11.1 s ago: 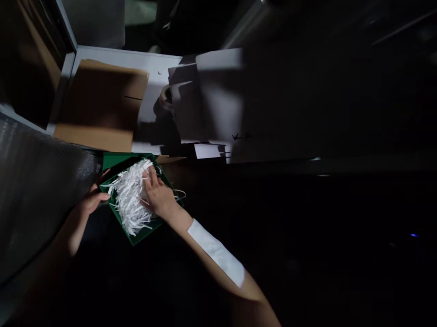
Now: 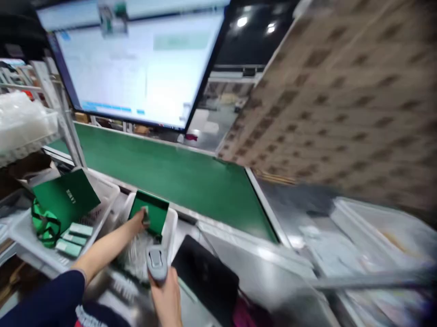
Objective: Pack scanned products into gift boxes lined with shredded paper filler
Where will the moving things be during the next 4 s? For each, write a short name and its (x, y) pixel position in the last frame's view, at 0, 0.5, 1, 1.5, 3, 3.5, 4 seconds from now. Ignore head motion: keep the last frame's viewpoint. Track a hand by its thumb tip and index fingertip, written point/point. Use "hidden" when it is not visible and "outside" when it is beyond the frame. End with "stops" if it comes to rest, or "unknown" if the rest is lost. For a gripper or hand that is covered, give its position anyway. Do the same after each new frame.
grey handheld barcode scanner: (157, 262) (154, 272) (152, 285) (131, 256) (144, 237) (163, 252) (156, 269)
small mint green product box: hidden hidden (83, 223) (135, 222) (141, 215) stops
small mint green product box: hidden hidden hidden (80, 218) hidden (149, 205) (146, 211)

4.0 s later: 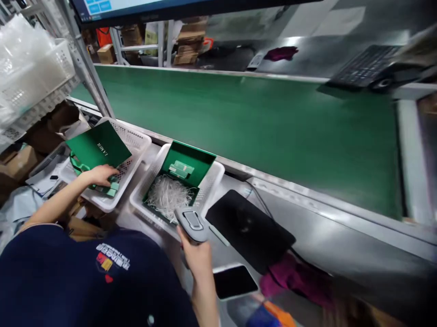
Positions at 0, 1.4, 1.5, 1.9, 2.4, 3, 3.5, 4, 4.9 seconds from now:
grey handheld barcode scanner: (193, 223) (191, 219) (187, 218) (161, 212) (146, 201) (202, 231) (176, 215) (168, 216) hidden
green gift bag with ribbon handles: (100, 150) (100, 150) (100, 150) (100, 150) (100, 150) (100, 150) (110, 161) (103, 147) (223, 192)
small mint green product box: hidden hidden hidden (111, 187) (145, 170) (187, 161) stops
left hand: (110, 182)/(119, 174) (154, 155)/(160, 149) (126, 165)/(131, 162) (105, 189)/(109, 183) (139, 175)/(143, 166) (178, 155)/(185, 151) (99, 161)/(87, 156) (85, 148)/(84, 148) (98, 183)/(108, 175)
right hand: (178, 226)/(183, 221) (181, 225)/(187, 222) (176, 223)/(183, 222) (154, 221)/(160, 217) (152, 218)/(153, 212) (191, 236)/(198, 233) (161, 220)/(167, 221) (158, 221)/(154, 210) unknown

